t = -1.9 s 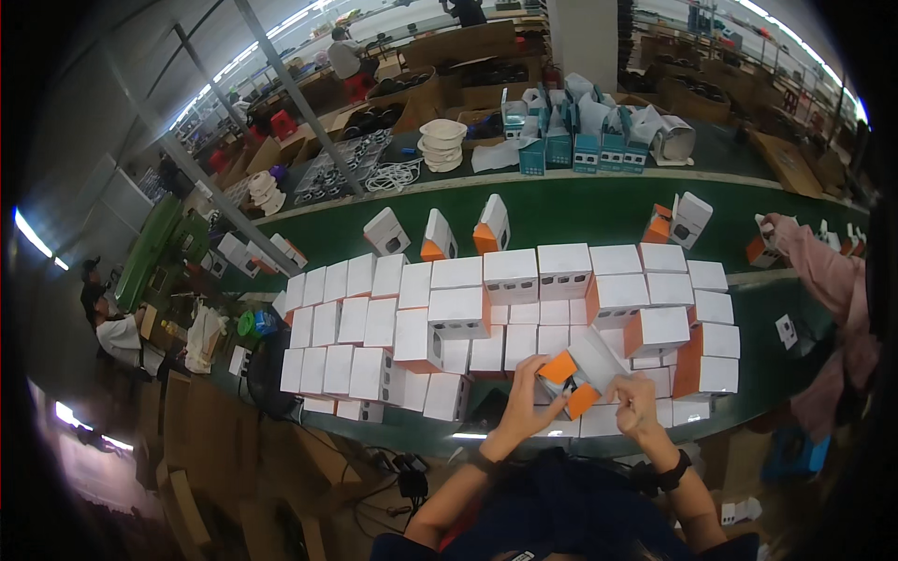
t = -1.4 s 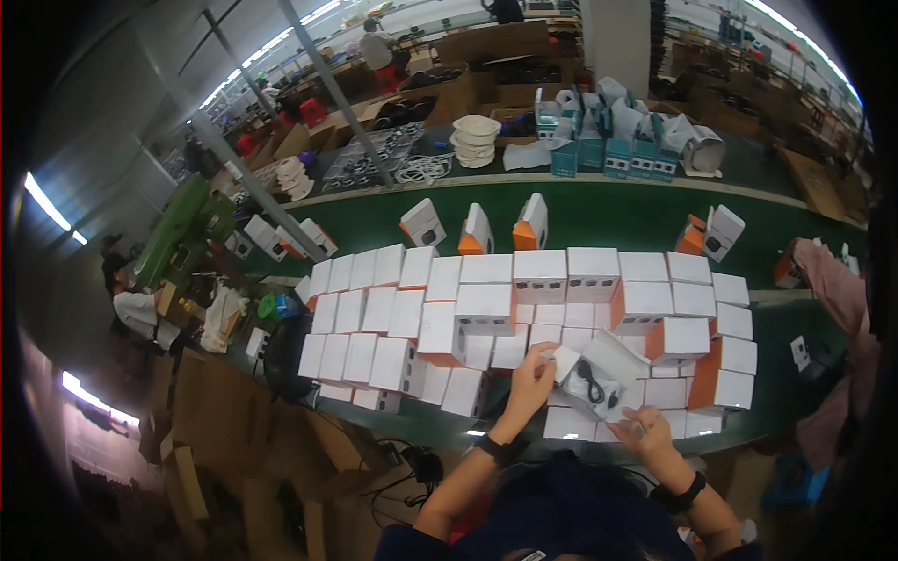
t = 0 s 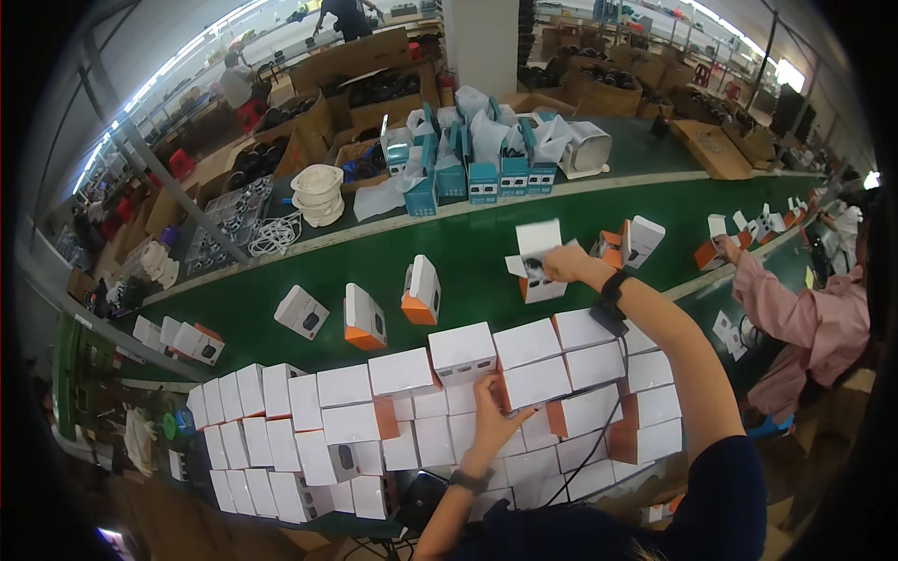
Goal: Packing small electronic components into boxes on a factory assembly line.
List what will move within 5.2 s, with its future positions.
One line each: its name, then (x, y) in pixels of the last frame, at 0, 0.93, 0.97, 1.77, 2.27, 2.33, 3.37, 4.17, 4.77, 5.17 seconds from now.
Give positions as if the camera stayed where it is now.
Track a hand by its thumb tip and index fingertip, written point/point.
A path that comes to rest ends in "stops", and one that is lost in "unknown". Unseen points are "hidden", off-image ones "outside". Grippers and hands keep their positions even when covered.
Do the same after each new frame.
white and orange product box: (540, 266) (573, 265) stops
white and orange product box: (533, 384) (506, 418) (507, 419) (514, 467) (504, 468) (498, 468) (496, 469) (613, 239) (565, 270) (598, 276)
white and orange product box: (463, 353) (463, 353) (463, 353) (463, 353) (463, 353) (463, 353) (463, 353) (495, 311) (513, 316) (499, 310)
left hand: (532, 406)/(494, 372) (540, 432)/(478, 399) (539, 430)/(477, 399) (525, 466)/(489, 443) (512, 488)/(464, 448) (512, 489)/(462, 447) (450, 460)/(456, 456) (482, 347)/(484, 328) (493, 332)/(496, 301) (499, 335)/(482, 303)
right hand: (551, 280)/(552, 271) (522, 426)/(516, 390) (522, 426)/(514, 386) (514, 469)/(505, 406) (523, 451)/(522, 442) (522, 447)/(522, 443) (517, 524)/(522, 509) (640, 251)/(655, 234) (593, 292)/(582, 285) (624, 253)/(605, 254)

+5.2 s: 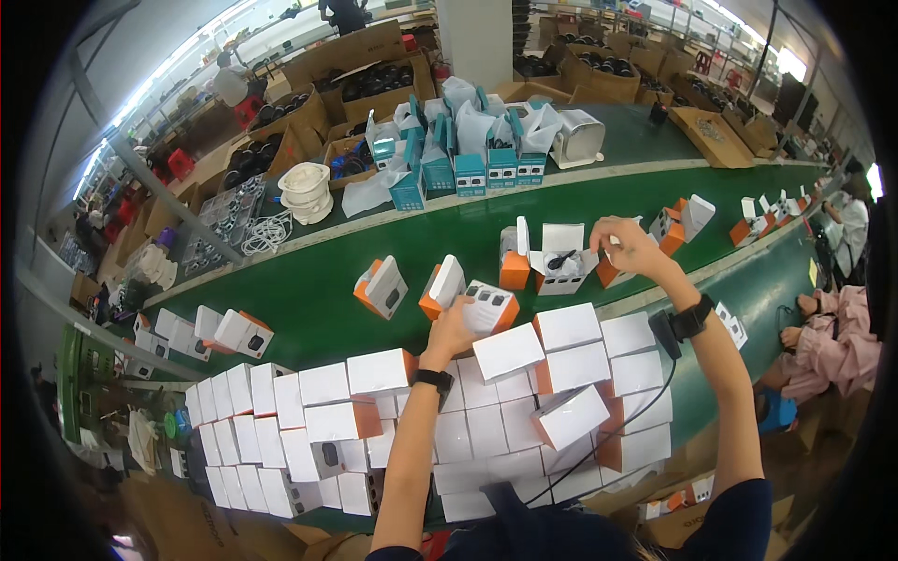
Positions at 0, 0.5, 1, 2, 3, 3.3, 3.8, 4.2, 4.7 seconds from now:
white and orange product box: (487, 309) (454, 382) (489, 560) (488, 518) (480, 501) (441, 479) (430, 307) (446, 312) (463, 351)
left hand: (487, 334)/(470, 301) (483, 407)/(420, 383) (507, 523)/(449, 489) (478, 479)/(468, 454) (461, 477)/(467, 458) (449, 471)/(453, 451) (450, 461)/(445, 443) (450, 467)/(438, 447) (453, 462)/(429, 436)
right hand: (616, 251)/(595, 253) (603, 381)/(579, 355) (502, 537)/(507, 470) (499, 509)/(502, 493) (534, 505)/(521, 494) (538, 440)/(534, 437) (463, 288)/(457, 282) (467, 335)/(461, 324) (518, 379)/(503, 333)

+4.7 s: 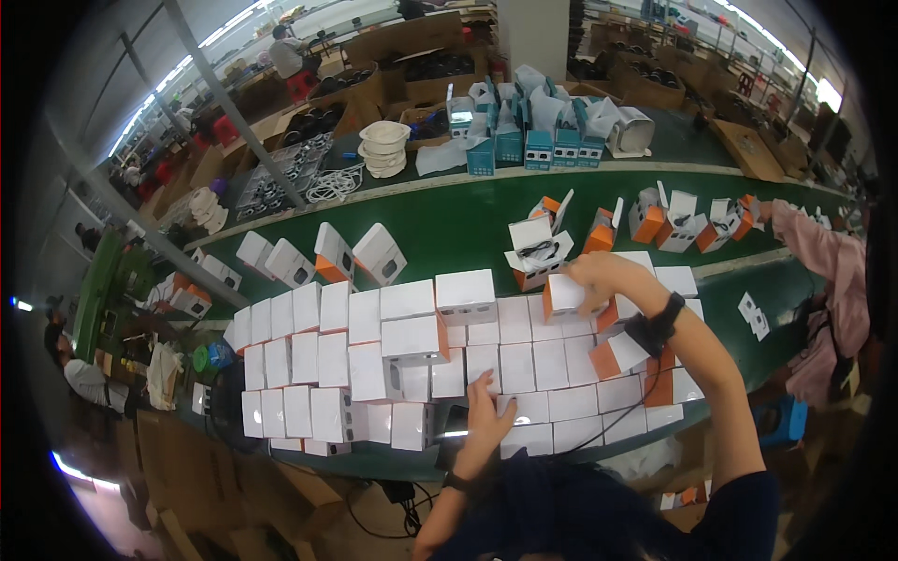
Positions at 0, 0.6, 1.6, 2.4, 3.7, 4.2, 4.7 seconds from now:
white and orange product box: (565, 296) (545, 417) (560, 400) (545, 390) (536, 260) (565, 270) (565, 270)
white and orange product box: (466, 296) (466, 296) (466, 296) (466, 296) (466, 296) (485, 312) (530, 389)
left hand: (515, 403)/(495, 374) (554, 426)/(512, 390) (549, 405)/(514, 373) (506, 403)/(513, 389) (513, 416)/(504, 392) (516, 396)/(474, 370) (550, 416)/(503, 367)
right hand: (585, 318)/(572, 278) (565, 418)/(562, 375) (585, 383)/(591, 365) (575, 438)/(579, 400) (544, 273)/(542, 270) (495, 337)/(488, 289) (541, 407)/(540, 374)

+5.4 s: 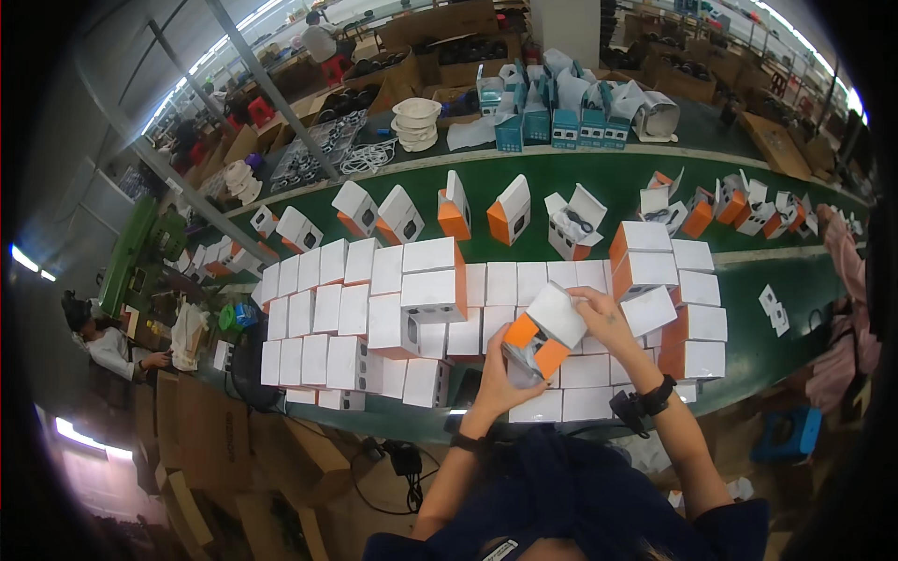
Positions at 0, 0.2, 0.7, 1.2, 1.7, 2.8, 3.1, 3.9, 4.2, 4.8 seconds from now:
white and orange product box: (540, 337) (533, 346) (545, 348) (542, 347) (516, 222) (525, 217) stops
white and orange product box: (434, 296) (434, 296) (434, 296) (434, 296) (434, 296) (444, 309) (490, 336) (522, 339) (532, 334) (513, 284)
left hand: (545, 381)/(507, 326) (535, 365)/(509, 325) (489, 328)/(491, 336) (491, 355)/(496, 360) (468, 354)/(450, 345) (475, 320)/(415, 317) (510, 357)/(462, 321) (537, 367)/(494, 326) (510, 341)/(498, 320) (475, 330)/(480, 326)
right hand: (569, 313)/(567, 299) (556, 325)/(559, 316) (563, 397)/(569, 373) (549, 406)/(565, 388) (539, 262)/(528, 252) (458, 333)/(465, 281) (501, 356)/(501, 312) (561, 322)/(558, 317) (560, 337)/(565, 319) (547, 322)/(537, 309)

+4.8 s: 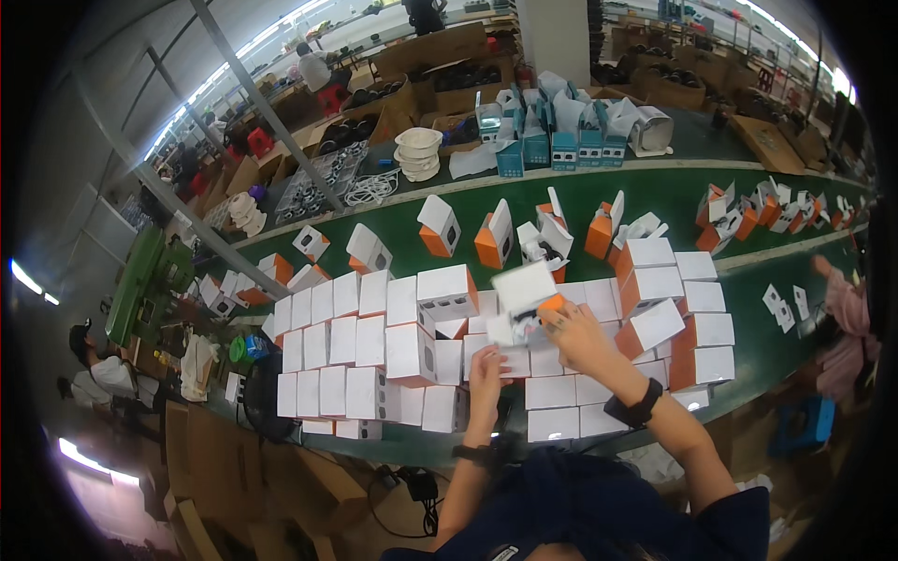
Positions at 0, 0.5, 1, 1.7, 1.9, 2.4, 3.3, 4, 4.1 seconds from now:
white and orange product box: (526, 309) (527, 318) (527, 320) (501, 242) (500, 252) (524, 252) stops
white and orange product box: (446, 292) (446, 292) (446, 292) (450, 295) (448, 294) (459, 305) (548, 366) (558, 355) (555, 355)
left hand: (491, 355)/(495, 351) (497, 336)/(498, 328) (493, 339)/(501, 346) (490, 311)/(431, 316) (488, 311)/(433, 317) (497, 327)/(434, 316) (564, 390)/(529, 343) (540, 356)/(527, 338) (538, 354)/(527, 341)
right hand: (561, 344)/(551, 331) (548, 349)/(551, 335) (547, 337)/(551, 326) (501, 269)/(498, 263) (495, 277)/(495, 276) (476, 327)/(472, 280) (562, 386)/(568, 341) (579, 348)/(591, 328) (562, 381)/(567, 358)

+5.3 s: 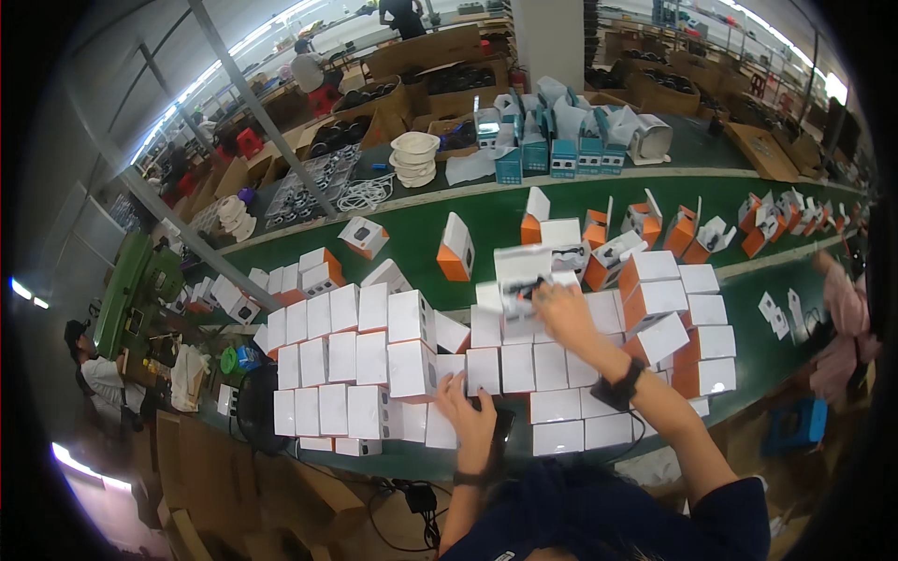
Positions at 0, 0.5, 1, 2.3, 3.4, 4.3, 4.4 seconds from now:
white and orange product box: (521, 288) (499, 259) (582, 277) stops
white and orange product box: (411, 370) (410, 378) (522, 370) (577, 377) (566, 360) (550, 360) (551, 363)
left hand: (484, 393)/(461, 374) (438, 393)/(388, 391) (545, 396)/(500, 386) (583, 402)/(549, 356) (553, 372)/(537, 358) (541, 401)/(519, 371) (542, 402)/(519, 372)
right hand: (545, 313)/(536, 305) (518, 283)/(512, 277) (521, 381)/(528, 332) (594, 378)/(578, 338) (571, 376)/(582, 351) (581, 382)/(588, 364) (573, 389)/(577, 372)

